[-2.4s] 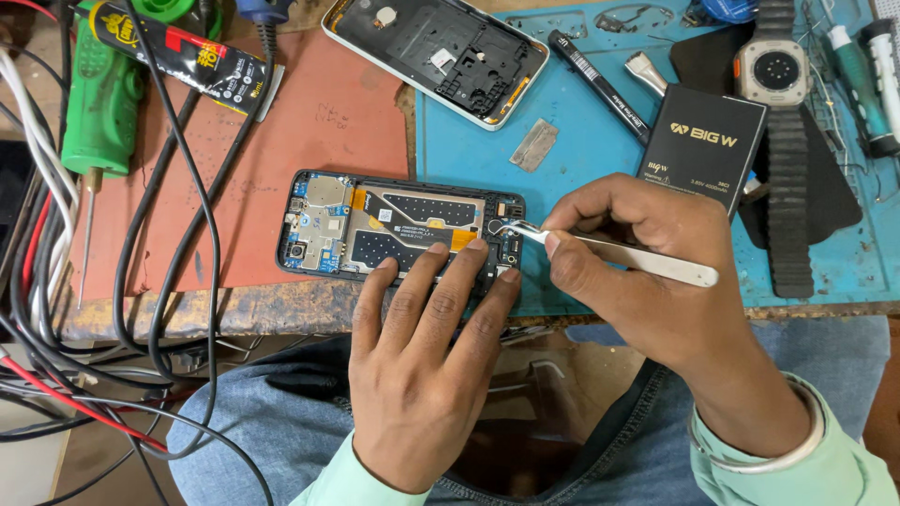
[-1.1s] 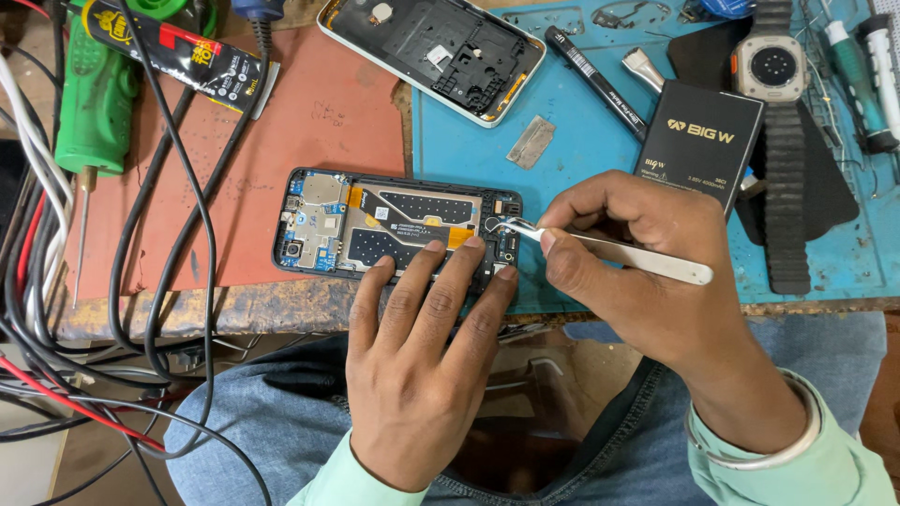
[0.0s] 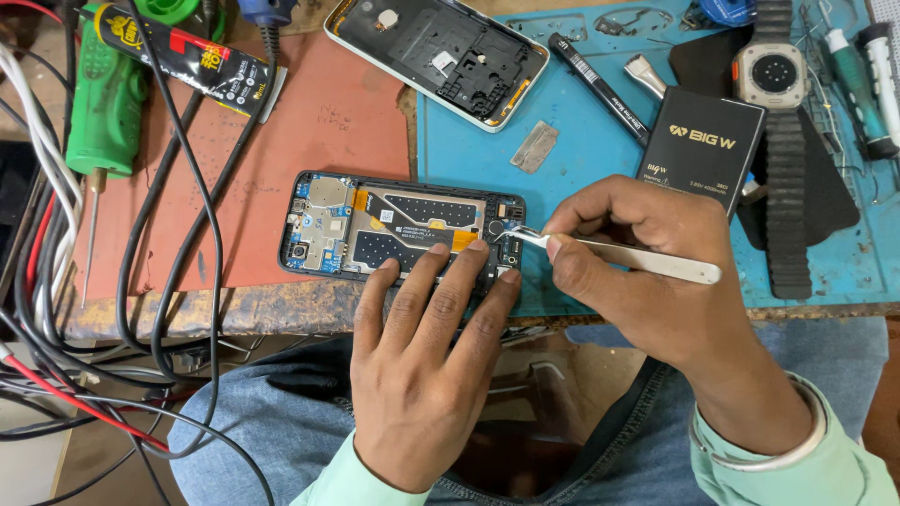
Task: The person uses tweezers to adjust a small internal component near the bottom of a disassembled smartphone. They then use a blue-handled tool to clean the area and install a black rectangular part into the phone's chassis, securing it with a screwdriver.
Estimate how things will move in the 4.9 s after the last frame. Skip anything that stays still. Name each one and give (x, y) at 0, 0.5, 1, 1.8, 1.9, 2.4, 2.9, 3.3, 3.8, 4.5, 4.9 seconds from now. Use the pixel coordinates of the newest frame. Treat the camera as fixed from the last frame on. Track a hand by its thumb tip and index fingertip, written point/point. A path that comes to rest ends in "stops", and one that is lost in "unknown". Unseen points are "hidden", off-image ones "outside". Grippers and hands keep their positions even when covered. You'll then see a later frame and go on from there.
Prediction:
curved silver tweezers: (613, 254) (608, 254) (611, 255) (612, 256) (608, 249) (610, 254) (608, 250) (639, 232) (851, 132) (622, 161) (587, 169)
black BIG W phone battery: (699, 155) (699, 155) (699, 155) (699, 155) (699, 155) (699, 155) (699, 155) (699, 155) (699, 155) (685, 161) (693, 173)
right hand: (548, 251)/(554, 235) (545, 252)/(552, 235) (546, 253)/(552, 236) (546, 252)/(551, 236) (547, 252)/(552, 235) (547, 251)/(551, 235) (548, 249)/(552, 234) (642, 202)/(617, 198) (775, 138)/(821, 102) (694, 151)/(708, 121) (752, 155)/(751, 121)

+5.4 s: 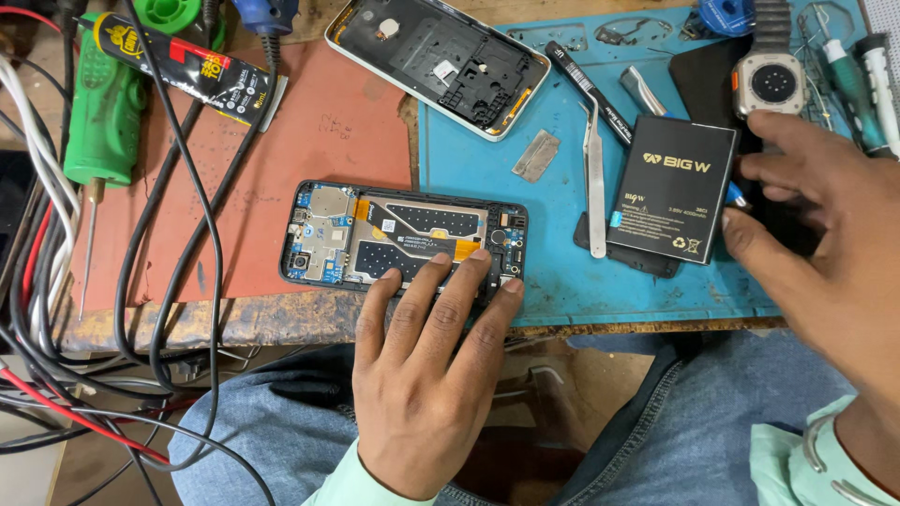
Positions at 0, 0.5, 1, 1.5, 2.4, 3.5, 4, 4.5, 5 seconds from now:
black BIG W phone battery: (674, 188) (693, 172) stops
blue-handled double-ended brush: (654, 104) (670, 179) (686, 257) (622, 258) (612, 280) (619, 268) (611, 291) (620, 279) (619, 274)
right hand: (730, 213)/(766, 126) (802, 180)/(855, 139) (549, 255)/(552, 226) (536, 255)/(533, 218) (531, 259)/(530, 225) (530, 261)/(532, 223) (535, 258)/(538, 225) (531, 265)/(533, 232) (528, 268)/(530, 228)

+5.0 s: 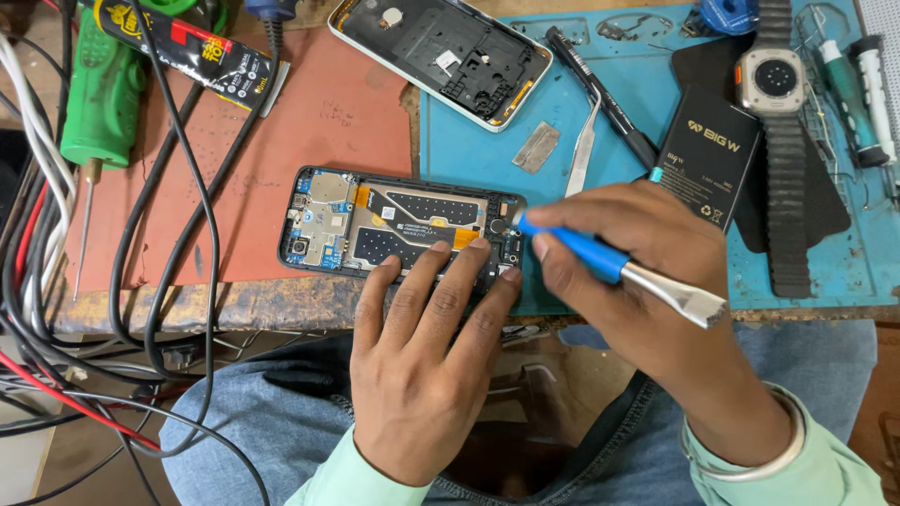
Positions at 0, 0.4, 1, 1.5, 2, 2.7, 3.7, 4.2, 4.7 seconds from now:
blue-handled double-ended brush: (619, 267) (620, 268) (614, 281) (615, 269) (622, 284) (617, 269) (649, 253) stops
right hand: (530, 259)/(532, 219) (532, 260)/(533, 221) (533, 265)/(534, 230) (533, 261)/(534, 225) (536, 255)/(535, 215) (533, 253)/(535, 215) (556, 250)/(553, 227) stops

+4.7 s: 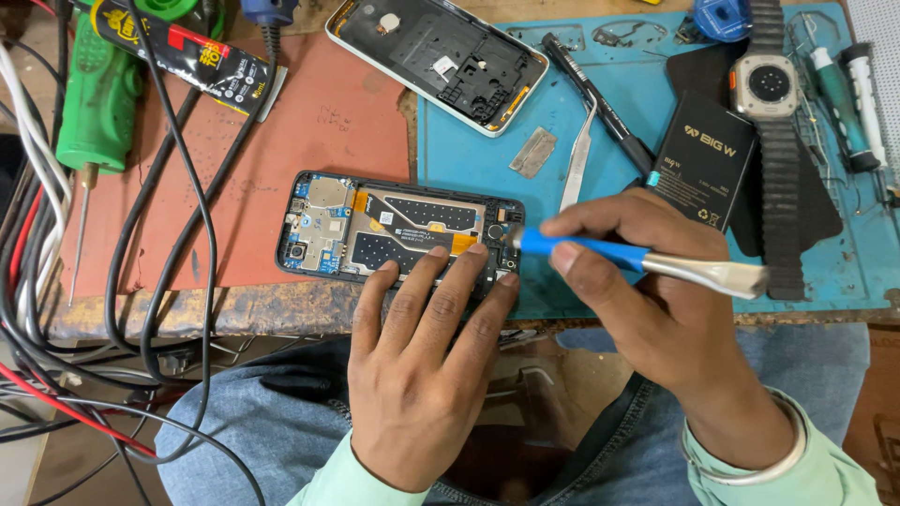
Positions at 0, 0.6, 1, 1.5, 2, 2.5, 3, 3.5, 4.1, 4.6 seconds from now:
blue-handled double-ended brush: (638, 259) (624, 275) (611, 260) (615, 266) (621, 277) (626, 285) (633, 278) (632, 273) (631, 280) (633, 281)
right hand: (553, 257)/(549, 231) (545, 263)/(542, 235) (550, 261)/(546, 235) (553, 261)/(546, 235) (549, 264)/(544, 237) (550, 267)/(544, 243) stops

